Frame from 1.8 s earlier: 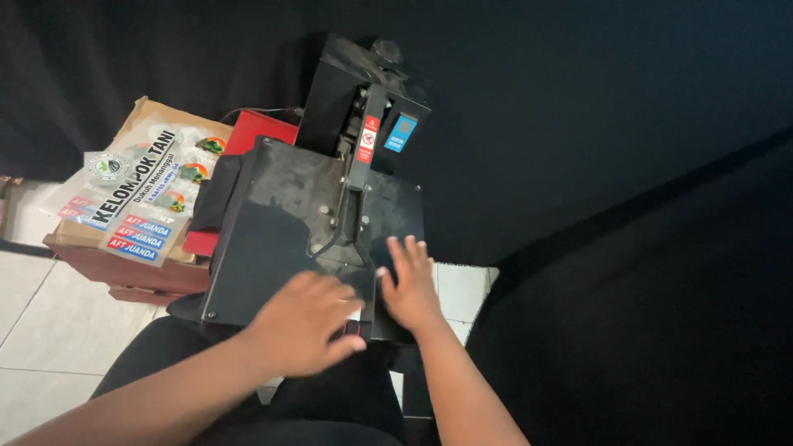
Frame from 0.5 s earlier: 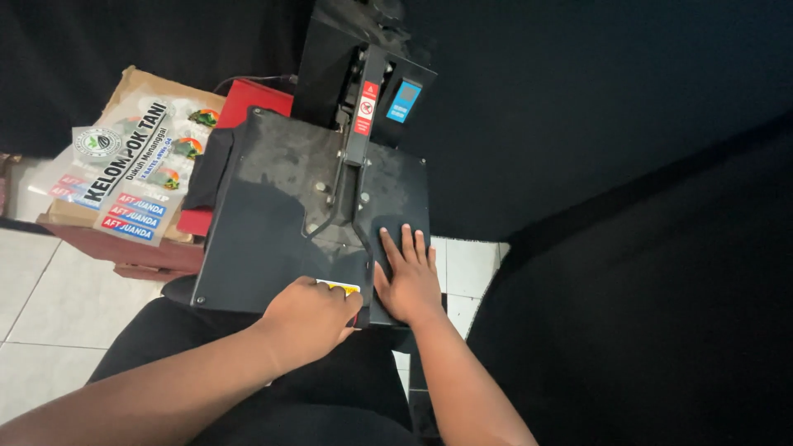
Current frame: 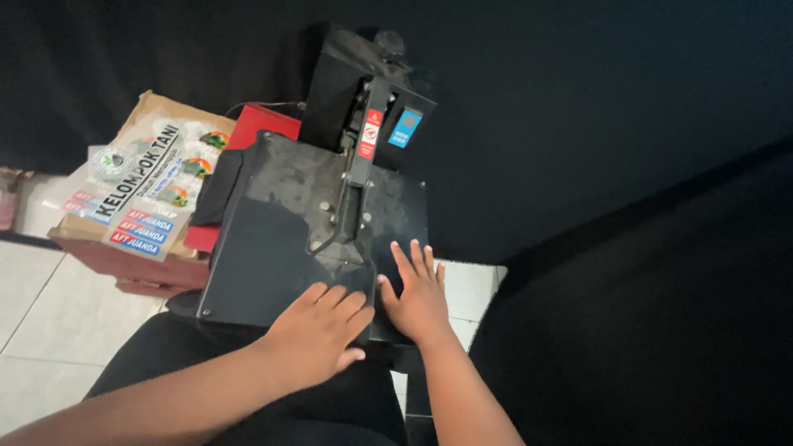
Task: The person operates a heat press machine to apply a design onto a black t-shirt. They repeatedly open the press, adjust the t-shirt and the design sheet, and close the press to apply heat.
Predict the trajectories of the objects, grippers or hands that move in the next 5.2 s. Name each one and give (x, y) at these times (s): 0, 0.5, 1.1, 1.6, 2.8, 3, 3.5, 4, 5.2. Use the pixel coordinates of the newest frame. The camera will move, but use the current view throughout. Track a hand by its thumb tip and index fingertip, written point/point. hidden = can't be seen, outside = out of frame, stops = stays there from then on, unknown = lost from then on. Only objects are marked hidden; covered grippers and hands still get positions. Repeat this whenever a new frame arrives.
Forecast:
black heat press upper platen with handle: (323, 235) (325, 236) (321, 243) (321, 241) (324, 250) (329, 245) (331, 242) (332, 241) (330, 256)
left hand: (361, 355)/(361, 315) (347, 338)/(341, 326) (349, 346)/(341, 331) (349, 345)/(341, 328) (374, 354)/(377, 317) (265, 303)/(269, 277) (210, 308)/(217, 309) (211, 308)/(218, 311) (198, 241)/(225, 238)
right hand: (381, 279)/(393, 245) (373, 284)/(382, 251) (380, 282)/(391, 245) (381, 293)/(391, 265) (429, 344)/(421, 312) (431, 345)/(424, 309) (432, 342)/(427, 338) (432, 340)/(426, 337) (462, 272)/(440, 269)

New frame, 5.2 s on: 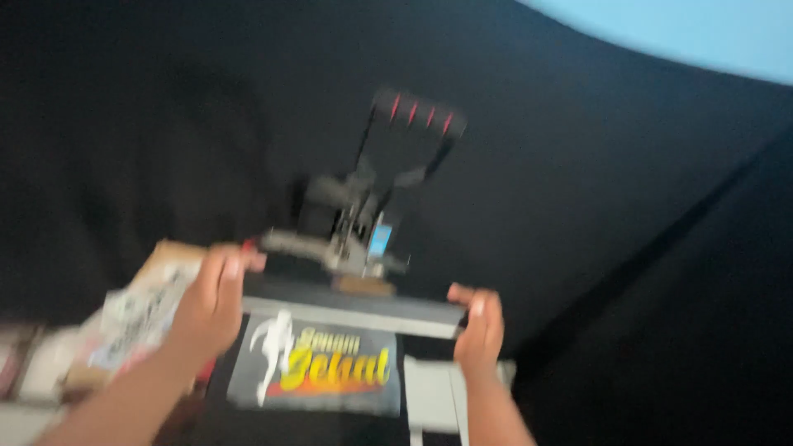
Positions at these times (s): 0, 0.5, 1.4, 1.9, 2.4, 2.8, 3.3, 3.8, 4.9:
black heat press upper platen with handle: (351, 282) (393, 206) (393, 206) (393, 206) (393, 206) (393, 206) (393, 206) (393, 206) (375, 238)
black t-shirt: (312, 424) (312, 424) (337, 343) (335, 348) (334, 349) (335, 348) (327, 349) (333, 349) (333, 343)
left hand: (232, 262)/(255, 260) (244, 297)/(260, 279) (263, 337)/(270, 315) (251, 342)/(262, 320) (251, 340)/(258, 314) (261, 346)/(269, 311) (251, 387)/(275, 352) (221, 361)/(233, 322) (238, 258)/(255, 245)
right hand: (480, 302)/(458, 299) (437, 336)/(442, 314) (407, 354)/(409, 335) (408, 364)/(410, 341) (408, 365)/(413, 340) (391, 374)/(397, 341) (397, 404)/(395, 368) (435, 381)/(440, 354) (493, 295)/(496, 323)

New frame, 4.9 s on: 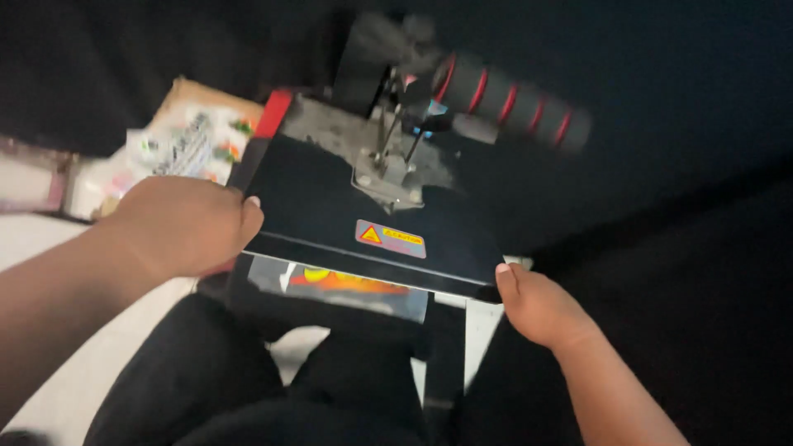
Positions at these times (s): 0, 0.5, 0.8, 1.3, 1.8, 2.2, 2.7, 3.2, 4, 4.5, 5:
black heat press upper platen with handle: (372, 204) (355, 213) (354, 219) (347, 226) (352, 217) (351, 215) (347, 217) (347, 215) stops
left hand: (220, 232)/(239, 215) (234, 269)/(198, 268) (235, 276)/(210, 289) (224, 256)/(223, 222) (319, 246)/(310, 206) (321, 247)/(309, 194) (325, 256)/(316, 213) (316, 256)/(311, 210) (318, 261)/(304, 218) (322, 263)/(313, 218) (312, 281)/(300, 239)
right hand: (501, 266)/(501, 291) (451, 312)/(460, 317) (440, 315)/(447, 325) (464, 309)/(470, 269) (400, 262)/(414, 232) (398, 264)/(422, 224) (380, 269)/(403, 233) (400, 268)/(422, 230) (316, 322)/(337, 306) (319, 318)/(340, 302) (319, 320)/(336, 290)

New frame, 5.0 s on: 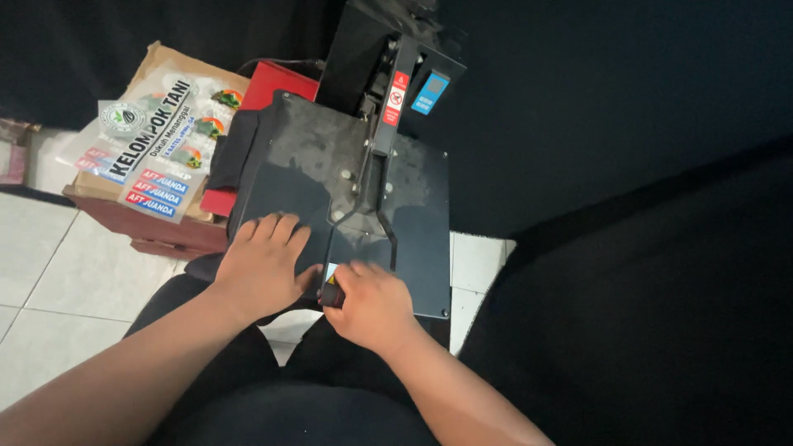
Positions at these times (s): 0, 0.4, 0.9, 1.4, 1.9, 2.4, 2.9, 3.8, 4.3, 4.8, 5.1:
left hand: (319, 271)/(305, 230) (326, 254)/(326, 205) (333, 282)/(329, 268) (364, 307)/(359, 299) (383, 324)/(378, 292) (369, 309)/(360, 303) (380, 321)/(373, 293) (323, 244)/(309, 202) (322, 244)/(308, 203) (316, 260)/(308, 245) (323, 257)/(319, 205)
right hand: (326, 310)/(342, 281) (341, 309)/(360, 292) (395, 272)/(391, 268) (397, 261)/(406, 226) (401, 260)/(409, 237) (391, 261)/(403, 229) (394, 261)/(404, 225) (332, 314)/(351, 295) (333, 310)/(345, 292) (317, 315)/(334, 282) (398, 253)/(409, 216)

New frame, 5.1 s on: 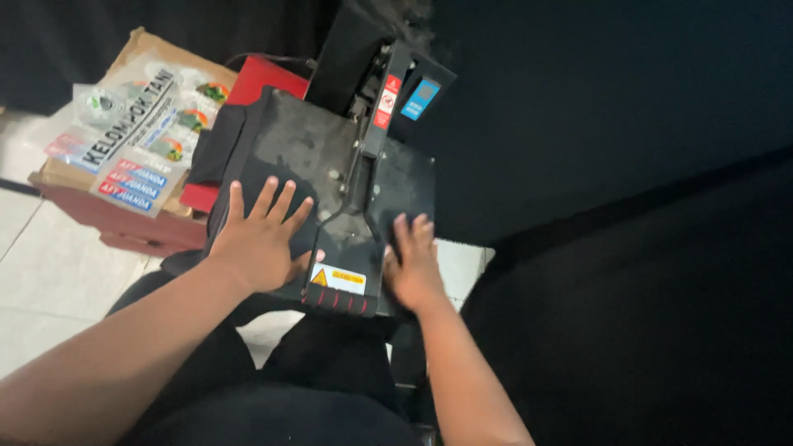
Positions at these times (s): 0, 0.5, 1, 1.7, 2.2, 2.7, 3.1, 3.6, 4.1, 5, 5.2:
left hand: (311, 256)/(309, 203) (304, 276)/(291, 224) (293, 238)/(252, 194) (302, 251)/(272, 212) (313, 283)/(322, 241) (309, 286)/(308, 237) (292, 249)/(276, 202) (313, 307)/(315, 247) (264, 264)/(266, 222) (232, 267)/(265, 257) (230, 264)/(260, 261)
right hand: (386, 254)/(399, 219) (383, 286)/(398, 256) (354, 307)/(356, 260) (363, 312)/(362, 264) (391, 267)/(414, 242) (384, 272)/(408, 241) (359, 319)/(358, 277) (335, 315)/(337, 287) (342, 317)/(350, 299) (416, 316)/(415, 289) (432, 311)/(424, 304)

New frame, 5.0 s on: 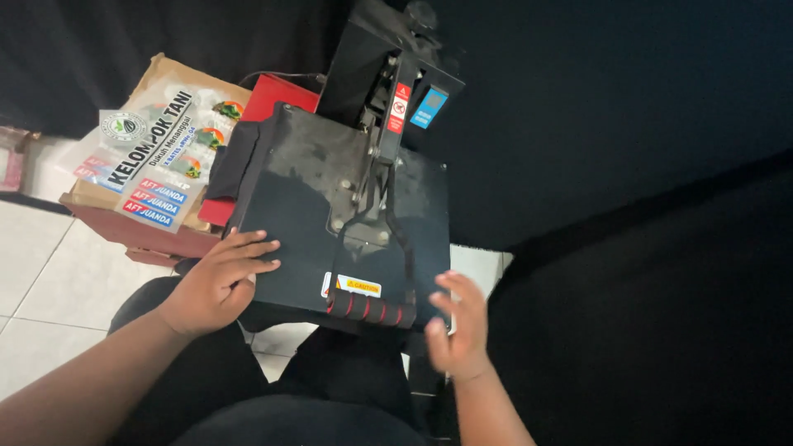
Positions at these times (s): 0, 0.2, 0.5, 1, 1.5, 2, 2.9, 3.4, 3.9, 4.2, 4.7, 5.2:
black heat press upper platen with handle: (347, 217) (351, 219) (354, 221) (359, 222) (363, 221) (407, 152) (395, 167) stops
black t-shirt: hidden hidden hidden hidden (412, 325) (412, 325) (346, 310) (344, 295) (341, 290) stops
Senam Sehat design transfer sheet: hidden hidden hidden hidden (345, 304) (345, 304) (349, 244) (353, 225) stops
left hand: (249, 277)/(281, 267) (248, 274)/(276, 270) (243, 278)/(245, 283) (242, 280)/(242, 283) (244, 241)/(257, 242) (289, 113)/(308, 113) (274, 301)/(272, 273) (288, 260)/(283, 232) (283, 258)/(279, 226) (282, 257)/(276, 223) (282, 258)/(273, 222) (296, 268)/(285, 222)
right hand: (429, 322)/(428, 294) (447, 317)/(438, 310) (459, 321)/(452, 319) (465, 319)/(453, 321) (493, 297)/(478, 290) (544, 205)/(520, 202) (407, 313)/(407, 298) (400, 287)/(407, 264) (400, 286)/(407, 261) (400, 285)/(408, 260) (399, 285)/(409, 260) (392, 289)/(403, 260)

